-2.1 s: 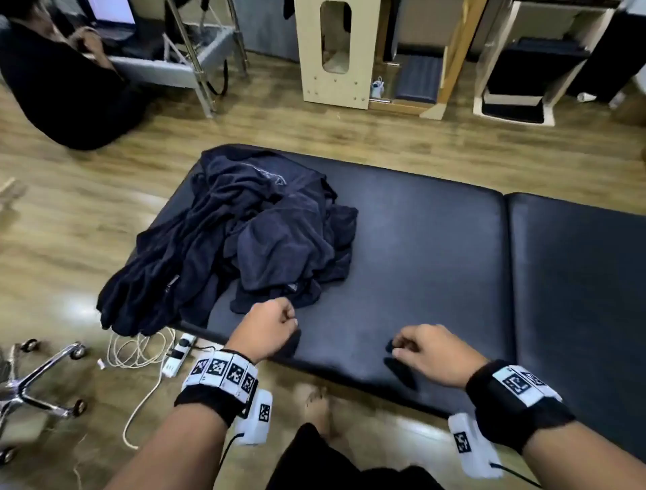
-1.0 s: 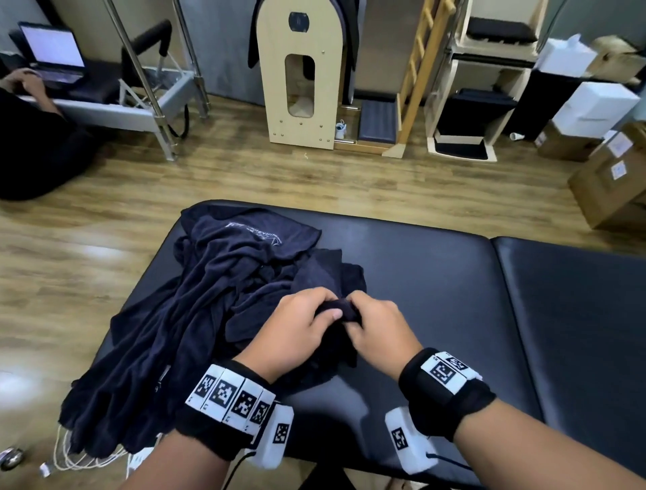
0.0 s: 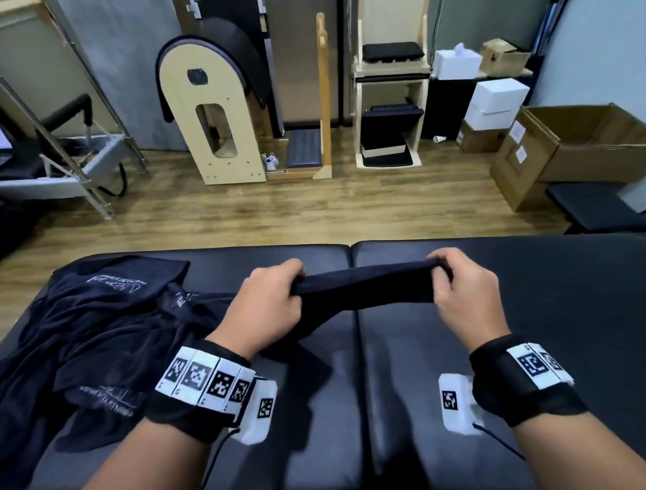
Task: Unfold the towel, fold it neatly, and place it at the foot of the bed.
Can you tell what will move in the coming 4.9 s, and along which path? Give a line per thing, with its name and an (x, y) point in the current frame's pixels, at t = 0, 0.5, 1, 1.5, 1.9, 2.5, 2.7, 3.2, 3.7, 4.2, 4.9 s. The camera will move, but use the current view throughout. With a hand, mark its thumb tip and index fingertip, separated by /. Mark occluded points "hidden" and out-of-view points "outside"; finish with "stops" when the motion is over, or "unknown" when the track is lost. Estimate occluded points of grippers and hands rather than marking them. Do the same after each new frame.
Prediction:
dark navy towel with logo: (328, 295) (402, 270) (447, 266) (445, 299) (466, 191) (507, 127) (471, 252) (488, 357) (526, 437) (475, 369) (447, 338)
left hand: (291, 298)/(306, 288) (348, 267)/(368, 250) (379, 203)/(371, 218) (362, 243)/(376, 245) (374, 95)/(389, 91) (401, 122)/(410, 103) (382, 290)/(394, 272) (410, 419)/(409, 431) (427, 432)/(422, 454) (391, 288)/(397, 293) (379, 281)/(379, 276)
right hand: (444, 271)/(432, 263) (532, 221)/(526, 218) (560, 216)/(554, 199) (568, 296)/(549, 299) (565, 103)/(547, 106) outside (631, 295)/(622, 283) (633, 441)/(622, 447) outside (547, 299)/(543, 300) (487, 282)/(482, 274)

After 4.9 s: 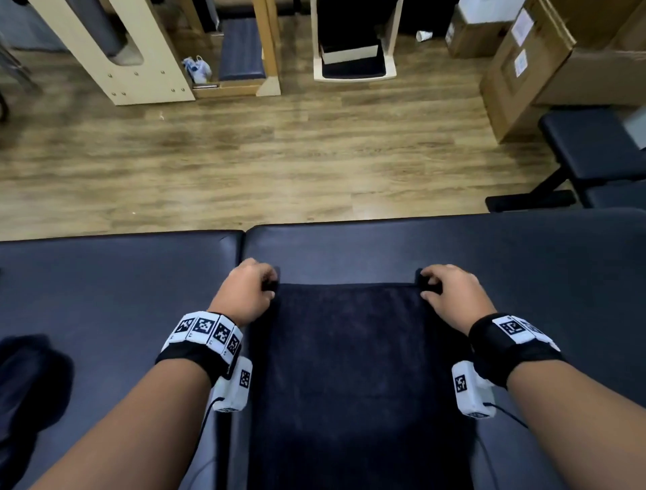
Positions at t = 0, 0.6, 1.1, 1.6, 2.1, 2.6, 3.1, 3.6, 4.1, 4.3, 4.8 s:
dark navy towel with logo: (353, 386) (355, 396) (350, 249) (362, 371) (376, 434) (370, 376) (373, 396) (414, 453) (418, 457) (426, 456) (430, 391)
left hand: (271, 296)/(272, 288) (258, 309)/(252, 305) (176, 209)/(189, 195) (243, 473)/(257, 465) (265, 418)/(260, 428) (289, 341)/(304, 325) (304, 414)/(296, 397) outside outside outside (409, 330)/(403, 313)
right hand: (425, 295)/(421, 280) (430, 301)/(424, 299) (586, 209)/(571, 198) (479, 466)/(474, 462) (505, 415)/(506, 425) (432, 404)/(438, 383) (483, 406)/(469, 395) outside/(467, 482) outside outside (499, 364)/(505, 340)

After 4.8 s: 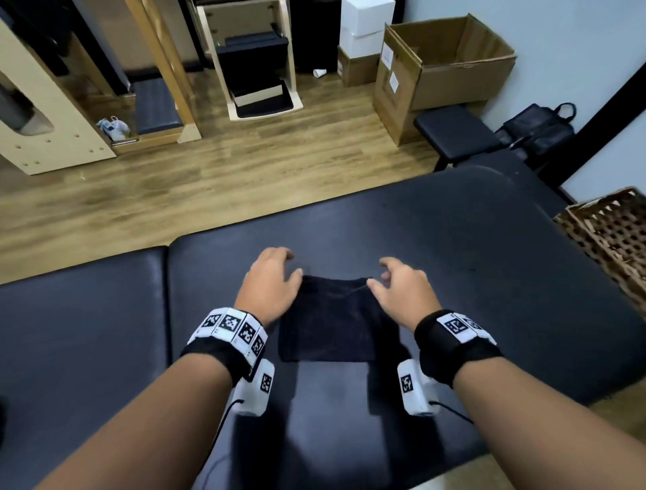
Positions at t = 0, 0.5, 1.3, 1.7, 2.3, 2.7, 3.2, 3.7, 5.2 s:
dark navy towel with logo: (331, 319) (333, 317) (402, 267) (470, 202) (477, 191) stops
left hand: (300, 273)/(296, 264) (306, 315)/(290, 299) (387, 257)/(379, 264) (470, 187)/(460, 196) (472, 218)/(462, 217) (428, 366)/(427, 374) outside outside outside
right hand: (371, 281)/(377, 266) (363, 320)/(374, 309) (438, 252)/(445, 257) (505, 184)/(508, 190) (525, 204)/(531, 201) (511, 293)/(517, 293) (497, 468)/(509, 469) outside outside

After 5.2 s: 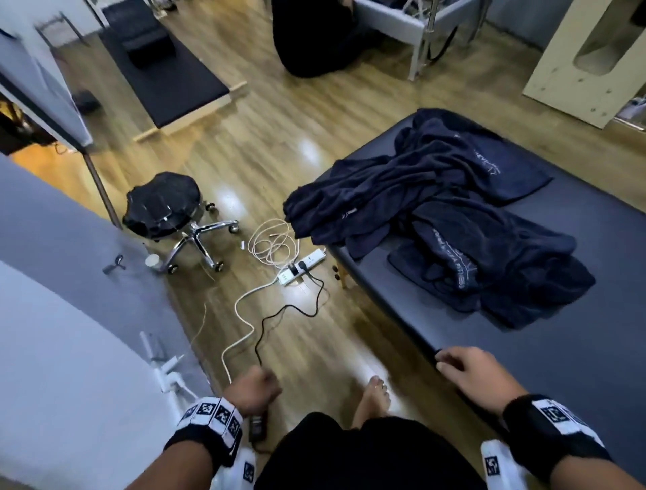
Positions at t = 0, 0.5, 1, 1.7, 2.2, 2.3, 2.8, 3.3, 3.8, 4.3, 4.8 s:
dark navy towel with logo: (485, 258) (485, 258) (472, 259) (543, 268) (590, 319) (586, 317) outside outside outside outside outside
left hand: (277, 388)/(271, 396) (370, 245)/(366, 247) (448, 229)/(464, 215) (590, 222)/(597, 217) outside outside outside outside unknown
right hand: (439, 364)/(435, 361) (455, 251)/(475, 240) (491, 238)/(487, 244) outside outside outside outside unknown

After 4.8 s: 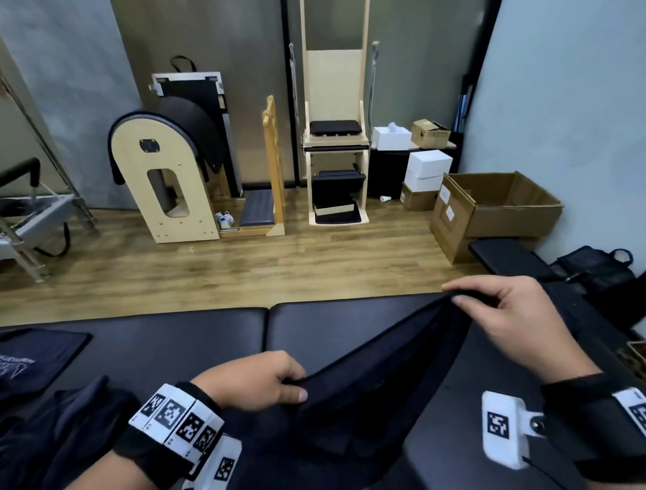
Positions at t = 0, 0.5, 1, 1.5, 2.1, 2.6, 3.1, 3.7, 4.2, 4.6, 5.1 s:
dark navy towel with logo: (358, 409) (328, 411) (296, 174) (347, 310) (380, 394) (387, 412) (372, 374) (366, 378) (364, 374) (365, 351) (376, 239)
left hand: (308, 395)/(296, 402) (245, 315)/(252, 321) (171, 56)/(191, 49) (248, 312)/(263, 306) outside (322, 424)/(313, 432) (311, 302)/(308, 307) (320, 285)/(320, 287) (321, 290)/(319, 291) (318, 274)/(319, 271) (305, 231)/(309, 227)
right hand: (455, 300)/(443, 294) (433, 333)/(430, 334) (454, 102)/(446, 92) (482, 330)/(475, 324) outside (539, 449)/(529, 455) (444, 309)/(443, 309) (400, 288)/(398, 286) (396, 288)/(398, 288) (411, 277)/(413, 273) (472, 218)/(477, 212)

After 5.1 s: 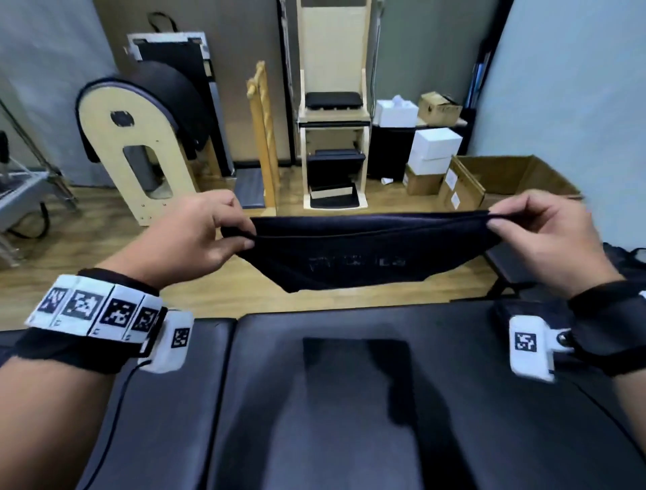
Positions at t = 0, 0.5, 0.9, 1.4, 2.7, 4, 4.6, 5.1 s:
dark navy towel with logo: (358, 253) (364, 439) (369, 482) outside outside (369, 480) (369, 457) (382, 379)
left hand: (248, 257)/(252, 252) outside outside (284, 447)/(283, 451) (275, 385)/(273, 381) outside outside (269, 376)/(278, 373)
right hand: (485, 242)/(493, 237) outside outside (399, 474)/(398, 468) (361, 418)/(356, 381) outside outside (537, 392)/(531, 382)

